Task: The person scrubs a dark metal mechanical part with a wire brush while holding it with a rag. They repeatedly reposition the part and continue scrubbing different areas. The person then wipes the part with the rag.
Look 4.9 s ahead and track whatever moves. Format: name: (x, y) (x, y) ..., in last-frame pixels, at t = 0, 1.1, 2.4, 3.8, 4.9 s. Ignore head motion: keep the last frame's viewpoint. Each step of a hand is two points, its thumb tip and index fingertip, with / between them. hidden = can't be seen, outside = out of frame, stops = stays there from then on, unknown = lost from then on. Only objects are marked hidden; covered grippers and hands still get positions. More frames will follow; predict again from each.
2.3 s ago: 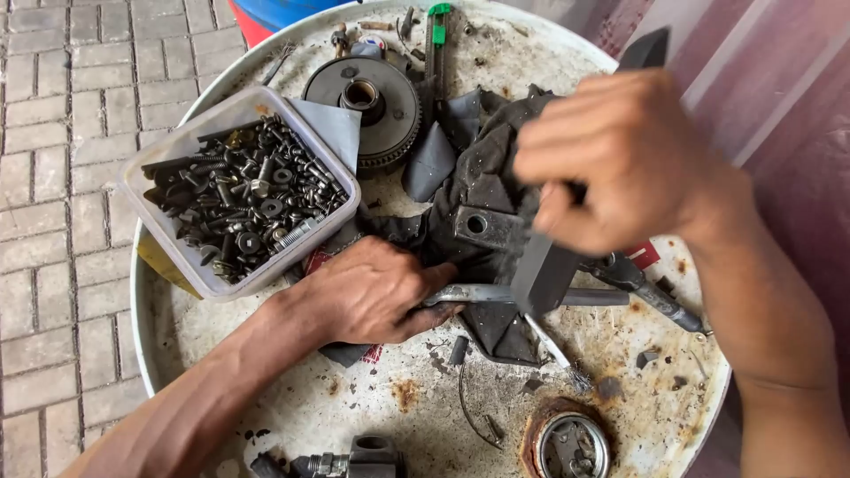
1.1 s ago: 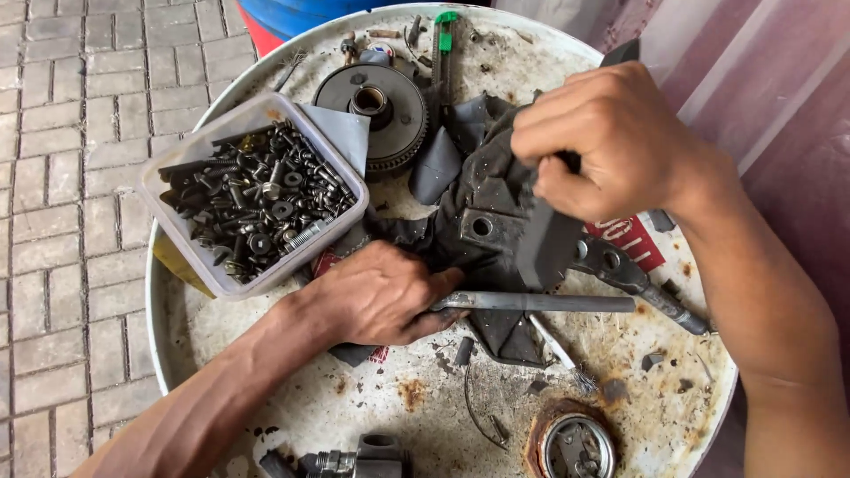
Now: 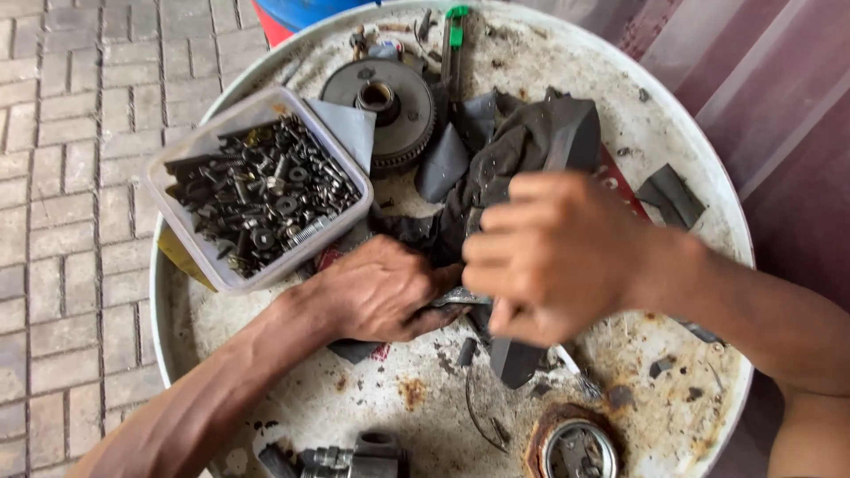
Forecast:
black wire brush: (547, 239) (564, 245) (573, 348) (564, 314) (500, 270)
dark metal bracket with holes: (467, 297) (480, 314) (497, 297) (498, 297) (481, 303)
left hand: (450, 316)/(395, 311) (441, 323)/(406, 282) (474, 317)/(435, 290) (476, 316)/(435, 287) (442, 323)/(399, 304)
right hand: (496, 283)/(524, 291) (508, 280)/(536, 286) (520, 322)/(546, 299) (505, 278)/(564, 292) (447, 311)/(489, 306)

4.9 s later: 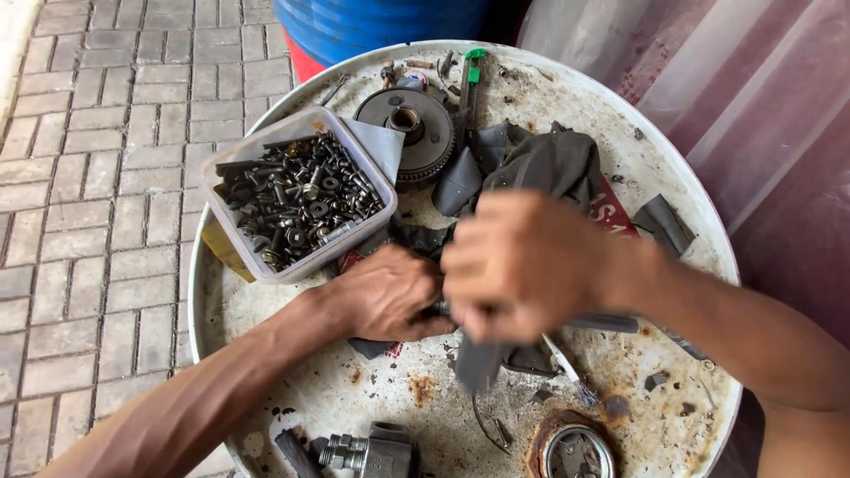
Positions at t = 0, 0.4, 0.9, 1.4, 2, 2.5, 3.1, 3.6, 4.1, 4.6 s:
black wire brush: (507, 272) (498, 258) (501, 296) (514, 263) (516, 268) (509, 260) (517, 255) (513, 262) (506, 329) (520, 249)
dark metal bracket with holes: (485, 313) (499, 326) (500, 321) (507, 307) (507, 308) (506, 308) (498, 318) (497, 324) (486, 333) (503, 329)
left hand: (448, 330)/(407, 312) (450, 332)/(416, 312) (447, 330)/(404, 315) (457, 320)/(461, 274) (454, 317)/(436, 296) (459, 321)/(436, 297) (444, 338)/(426, 304) (445, 337)/(413, 322) (440, 328)/(405, 323) (449, 332)/(428, 315)
right hand: (459, 306)/(496, 305) (459, 275)/(494, 284) (465, 299)/(495, 299) (489, 300)/(526, 265) (495, 307)/(525, 267) (488, 304)/(489, 263) (478, 285)/(506, 292) (467, 302)/(503, 290) (453, 390)/(492, 360) (472, 276)/(507, 276)

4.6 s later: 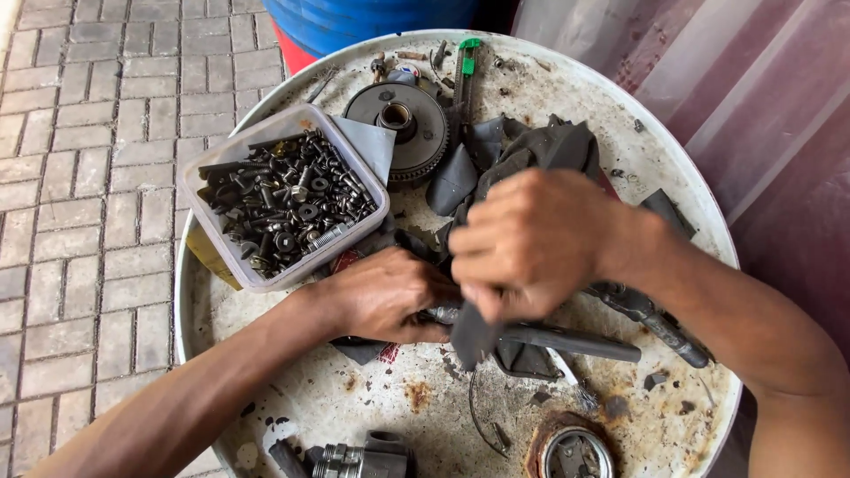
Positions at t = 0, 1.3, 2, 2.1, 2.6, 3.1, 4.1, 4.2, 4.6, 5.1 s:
black wire brush: (518, 252) (515, 278) (517, 316) (520, 323) (669, 323) (628, 288) (589, 257) (587, 257) (637, 233) (640, 207)
dark metal bracket with holes: (502, 329) (496, 331) (492, 338) (488, 327) (488, 316) (495, 300) (510, 283) (506, 284) (518, 277) (518, 272)
left hand: (447, 334)/(426, 316) (450, 338)/(398, 322) (451, 339)/(399, 322) (454, 335)/(445, 312) (466, 329)/(473, 297) (470, 320)/(489, 293) (523, 300)/(484, 295) (523, 301)/(481, 291) (510, 308)/(500, 290) (482, 293)/(488, 283)
right hand: (469, 281)/(505, 280) (470, 349)/(502, 318) (476, 387)/(505, 345) (471, 404)/(507, 359) (631, 378)/(541, 298) (570, 327)/(557, 258) (574, 315)/(551, 235) (571, 301)/(546, 236) (567, 270)/(595, 238) (525, 321)/(574, 275)

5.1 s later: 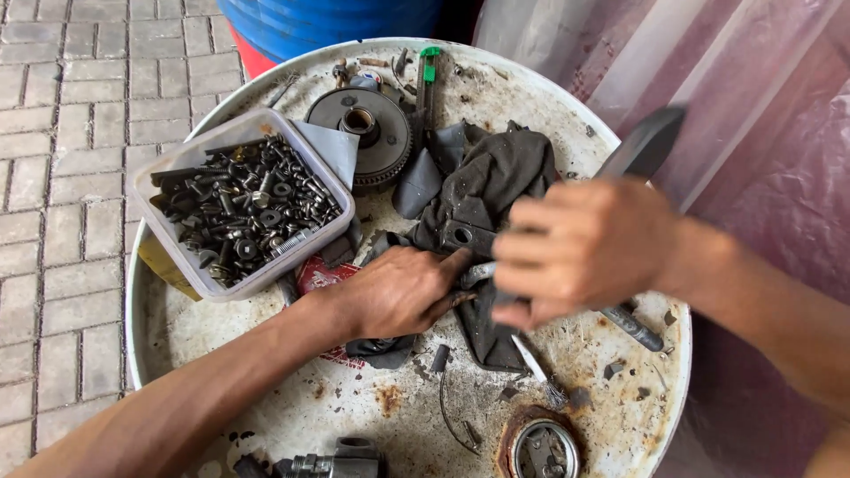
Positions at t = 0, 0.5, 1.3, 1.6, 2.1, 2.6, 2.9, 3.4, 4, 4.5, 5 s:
black wire brush: (591, 206) (541, 242) (568, 164) (588, 173) (561, 231) (522, 242) (519, 254) (538, 279) (623, 141) (533, 237) (520, 236)
dark metal bracket with holes: (483, 272) (477, 275) (477, 277) (496, 294) (480, 278) (475, 298) (466, 306) (470, 296) (493, 291) (484, 285) (484, 286)
left hand: (450, 294)/(455, 284) (457, 293)/(454, 288) (443, 289)/(460, 279) (443, 292)/(479, 260) (474, 301)/(490, 253) (425, 312)/(445, 276) (430, 322)/(432, 297) (422, 306)/(457, 271) (439, 298)/(451, 288) (456, 307)/(452, 288) (456, 305)/(451, 291)
right hand: (490, 318)/(534, 272) (465, 336)/(507, 298) (475, 271)/(526, 237) (524, 213)/(558, 217) (530, 219)/(548, 234) (493, 268)/(512, 271) (491, 288)/(516, 291) (494, 374)/(514, 325) (542, 163)/(571, 168) (526, 208)/(522, 227) (494, 206)/(505, 219)

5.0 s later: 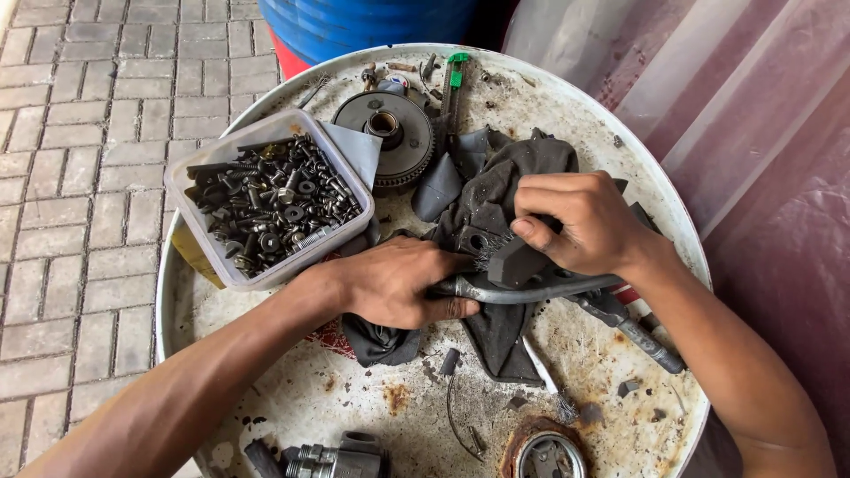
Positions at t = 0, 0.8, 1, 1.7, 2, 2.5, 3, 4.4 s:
black wire brush: (538, 246) (565, 271) (544, 261) (571, 276) (582, 269) (600, 263) (510, 226) (492, 238)
dark metal bracket with holes: (498, 293) (491, 253) (484, 238) (503, 256) (501, 260) (492, 272) (493, 275) (467, 275)
left hand: (469, 310)/(465, 296) (458, 294)/(491, 242) (467, 284)/(481, 222) (451, 290)/(438, 295) (450, 292)/(425, 300) (451, 303)/(429, 286) (449, 290)/(438, 277) (440, 292)/(394, 305)
right hand: (513, 214)/(523, 227) (543, 344)/(497, 225) (514, 317)/(491, 217) (550, 330)/(519, 240) (561, 310)/(538, 242) (532, 328)/(553, 263) (481, 261)/(517, 240) (459, 323)/(462, 298)

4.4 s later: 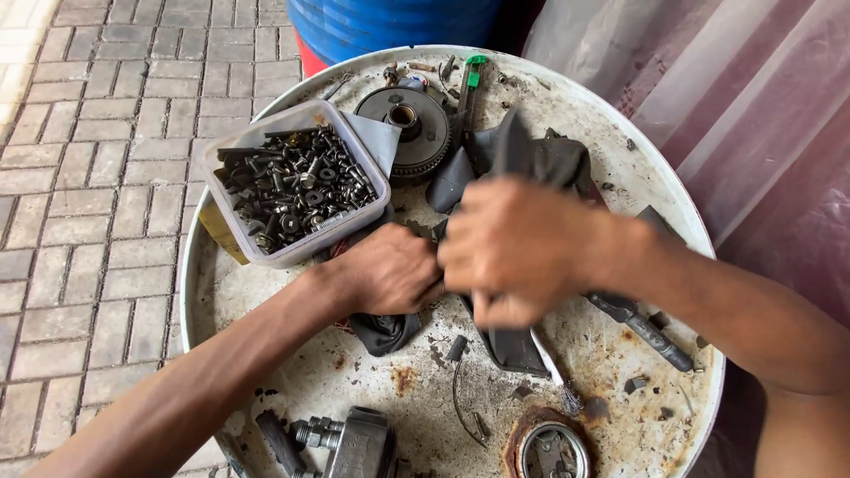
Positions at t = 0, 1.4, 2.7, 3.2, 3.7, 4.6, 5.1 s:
black wire brush: (505, 226) (510, 246) (518, 230) (558, 172) (561, 235) (522, 250) (537, 219)
dark metal bracket with holes: (478, 266) (478, 272) (484, 271) (514, 275) (497, 264) (490, 275) (495, 276)
left hand: (451, 281)/(407, 291) (450, 283)/(408, 295) (457, 281)/(412, 292) (467, 285)/(454, 267) (469, 281)/(440, 278) (444, 289)/(405, 299) (450, 293)/(407, 295)
right hand: (470, 306)/(473, 283) (473, 295)/(493, 290) (470, 292)/(510, 288) (527, 184)/(547, 199) (529, 253)/(552, 263) (496, 293)/(519, 293) (481, 259)/(513, 263)

